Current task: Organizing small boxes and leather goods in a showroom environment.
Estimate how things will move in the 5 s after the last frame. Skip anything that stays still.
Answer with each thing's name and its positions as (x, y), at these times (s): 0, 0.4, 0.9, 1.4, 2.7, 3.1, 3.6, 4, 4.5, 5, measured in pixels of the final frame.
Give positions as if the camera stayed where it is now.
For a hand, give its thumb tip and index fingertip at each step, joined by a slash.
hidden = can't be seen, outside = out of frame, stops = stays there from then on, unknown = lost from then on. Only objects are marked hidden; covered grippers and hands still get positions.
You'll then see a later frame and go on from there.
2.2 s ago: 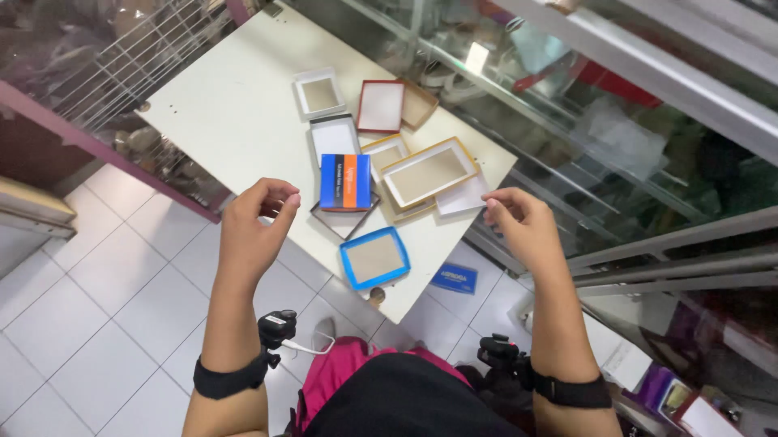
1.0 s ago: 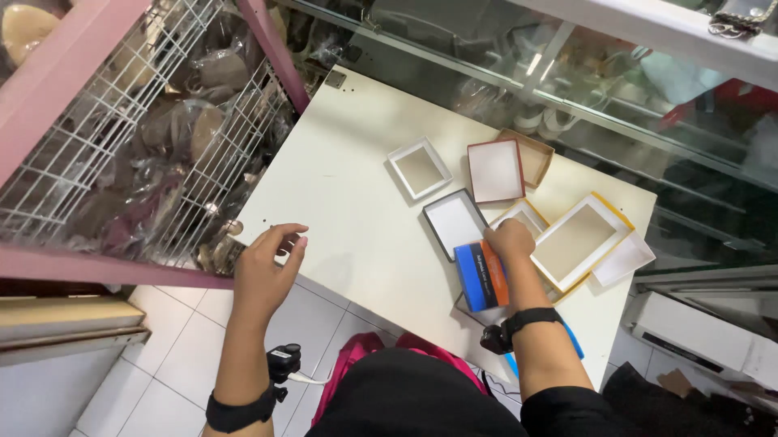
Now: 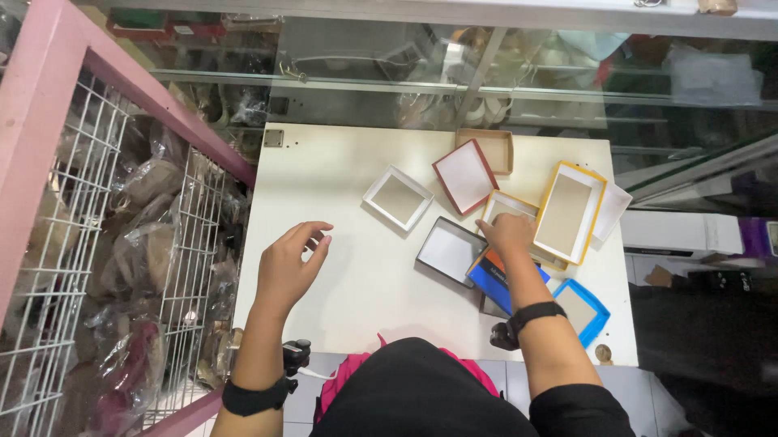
yellow Rahma box lid: (520, 221) (523, 217) (453, 193) (378, 232) (350, 269) (352, 276) stops
yellow box base with white interior: (568, 212) (568, 212) (568, 212) (568, 212) (478, 154) (408, 154) (395, 149) (381, 167) (363, 183) (326, 182)
long brown leather wallet: hidden hidden hidden hidden hidden hidden outside outside outside (348, 164)
left hand: (327, 240)/(327, 229) (336, 241)/(336, 231) (374, 214)/(391, 217) (358, 249)/(357, 224) (355, 232)/(341, 220) (372, 193)/(377, 165) (364, 195)/(361, 159) (353, 209)/(347, 174) (341, 224)/(331, 178) (303, 197)/(311, 172)
right hand: (478, 224)/(494, 230) (485, 216)/(497, 212) (469, 271)/(462, 254) (480, 225)/(480, 213) (514, 227)/(506, 217) (453, 228)/(440, 216) (525, 39)/(519, 31) outside outside (407, 201)/(383, 201)

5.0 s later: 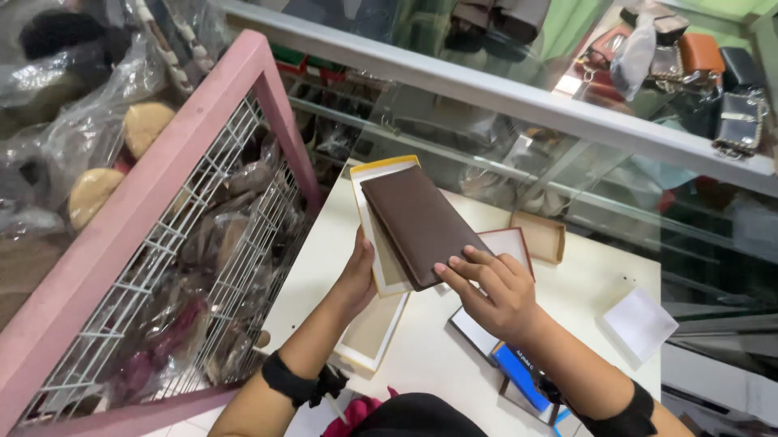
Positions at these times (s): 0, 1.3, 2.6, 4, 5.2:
yellow Rahma box lid: (372, 325) (378, 322) (440, 293) (419, 269) (424, 268)
yellow box base with white interior: (387, 231) (315, 270) hidden hidden hidden
long brown leather wallet: (424, 226) (314, 269) hidden hidden hidden
left hand: (364, 238)/(375, 217) (303, 286)/(299, 266) (425, 316)/(416, 273) (405, 270)/(418, 257) (408, 265)/(413, 248)
right hand: (463, 273)/(444, 266) (391, 357)/(388, 358) (464, 254)/(481, 228) (442, 308)/(464, 255) (453, 305)/(471, 255)

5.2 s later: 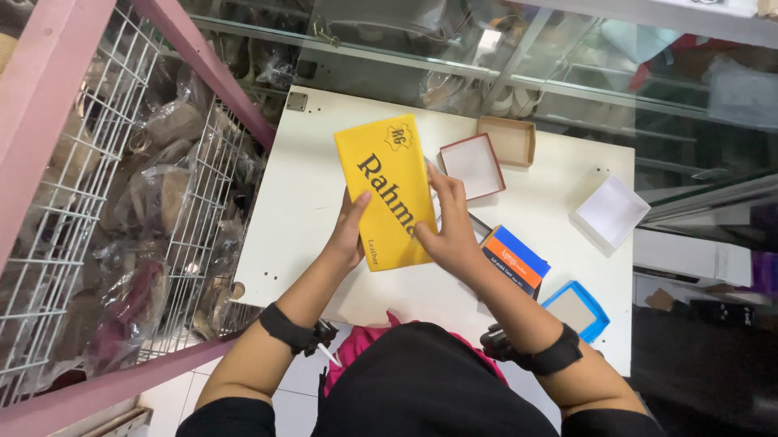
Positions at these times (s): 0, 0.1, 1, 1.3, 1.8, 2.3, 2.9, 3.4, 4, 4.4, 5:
yellow Rahma box lid: (387, 192) (395, 210) (427, 218) (438, 198) (430, 221) (416, 241) (418, 241) (413, 242) (413, 243) (409, 242) (395, 257)
left hand: (367, 192)/(372, 174) (374, 205)/(383, 185) (395, 249)/(397, 228) (394, 231)/(394, 214) (388, 233)/(390, 216) (369, 243)/(385, 243) (370, 245)/(386, 241) (364, 248)/(381, 241) (367, 250)/(381, 244) (360, 254)/(375, 241) (348, 242)/(354, 223)
right hand: (420, 222)/(429, 166) (424, 211)/(436, 152) (469, 196)/(480, 169) (487, 210)/(505, 189) (378, 274)/(375, 236) (372, 267)/(361, 246) (377, 265)/(367, 256) (367, 259)/(359, 245) (367, 261)/(364, 251) (372, 278)/(369, 210) (357, 293)/(338, 240)

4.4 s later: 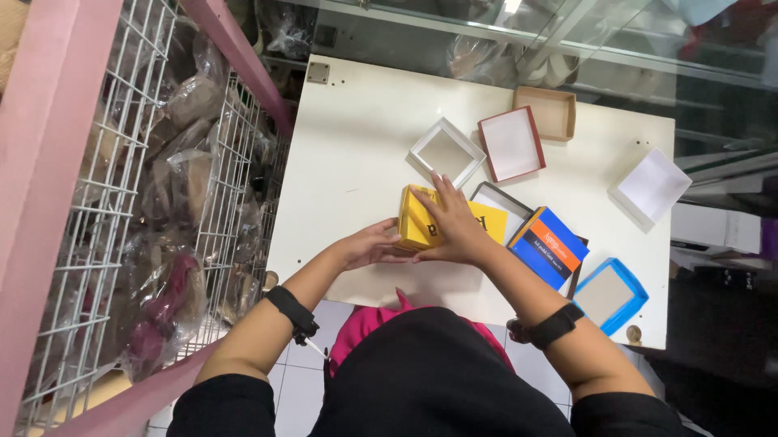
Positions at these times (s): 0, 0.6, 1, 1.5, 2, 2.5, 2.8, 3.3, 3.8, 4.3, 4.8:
yellow Rahma box lid: (452, 223) (438, 238) (400, 245) (404, 243) (408, 231) (414, 227) stops
left hand: (400, 235)/(411, 220) (385, 222)/(389, 200) (356, 229)/(358, 217) (364, 262)/(363, 240) (369, 265)/(355, 203) (378, 259)/(358, 207) (382, 262)/(361, 207) (382, 262)/(364, 212) (381, 261)/(368, 218) (370, 260)/(367, 220) (378, 266)/(371, 221)
right hand: (415, 261)/(413, 189) (400, 276)/(382, 222) (410, 231)/(414, 214) (421, 227)/(424, 218) (375, 264)/(357, 228) (374, 247)/(361, 224) (376, 263)/(361, 233) (383, 268)/(361, 220) (389, 262)/(365, 218) (387, 261)/(369, 216) (382, 262)/(366, 219)

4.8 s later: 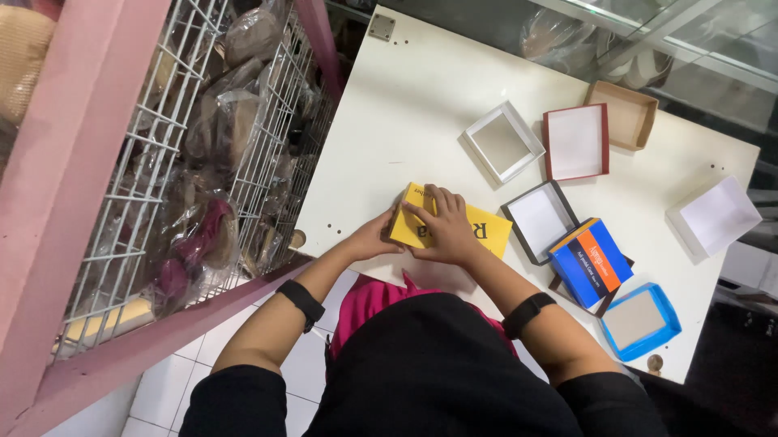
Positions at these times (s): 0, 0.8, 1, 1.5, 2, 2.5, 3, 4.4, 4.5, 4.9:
yellow Rahma box lid: (451, 223) (454, 241) (453, 243) (451, 248) (452, 246) (445, 245) (479, 258) outside outside outside
left hand: (402, 251)/(403, 205) (401, 215)/(409, 206) (403, 207)/(410, 212) (406, 209)/(408, 218) (410, 222)/(406, 203) (416, 229)/(405, 210) (446, 233)/(445, 217) outside outside outside
right hand: (411, 249)/(404, 203) (425, 273)/(404, 231) (423, 276)/(400, 232) (416, 279)/(397, 236) (420, 259)/(418, 217) (510, 223)/(514, 213) (538, 260)/(539, 237) outside outside outside

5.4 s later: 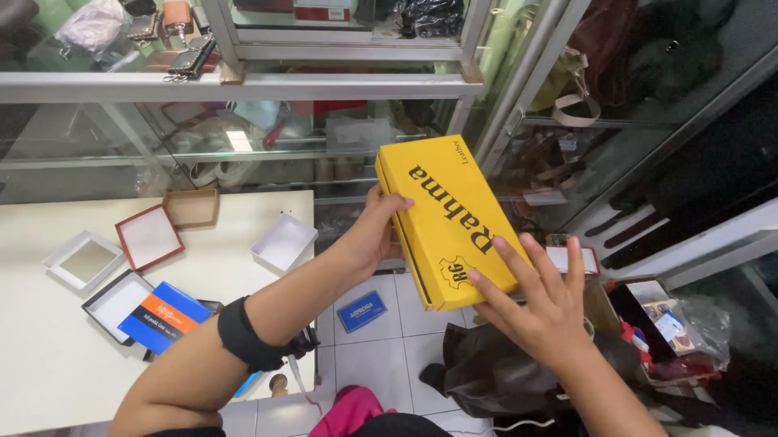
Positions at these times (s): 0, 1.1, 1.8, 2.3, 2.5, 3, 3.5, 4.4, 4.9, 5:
yellow Rahma box lid: (452, 221) outside outside outside outside outside hidden hidden hidden hidden
left hand: (408, 202)/(398, 181) outside outside outside outside outside unknown
right hand: (474, 301)/(474, 271) outside outside outside outside outside unknown

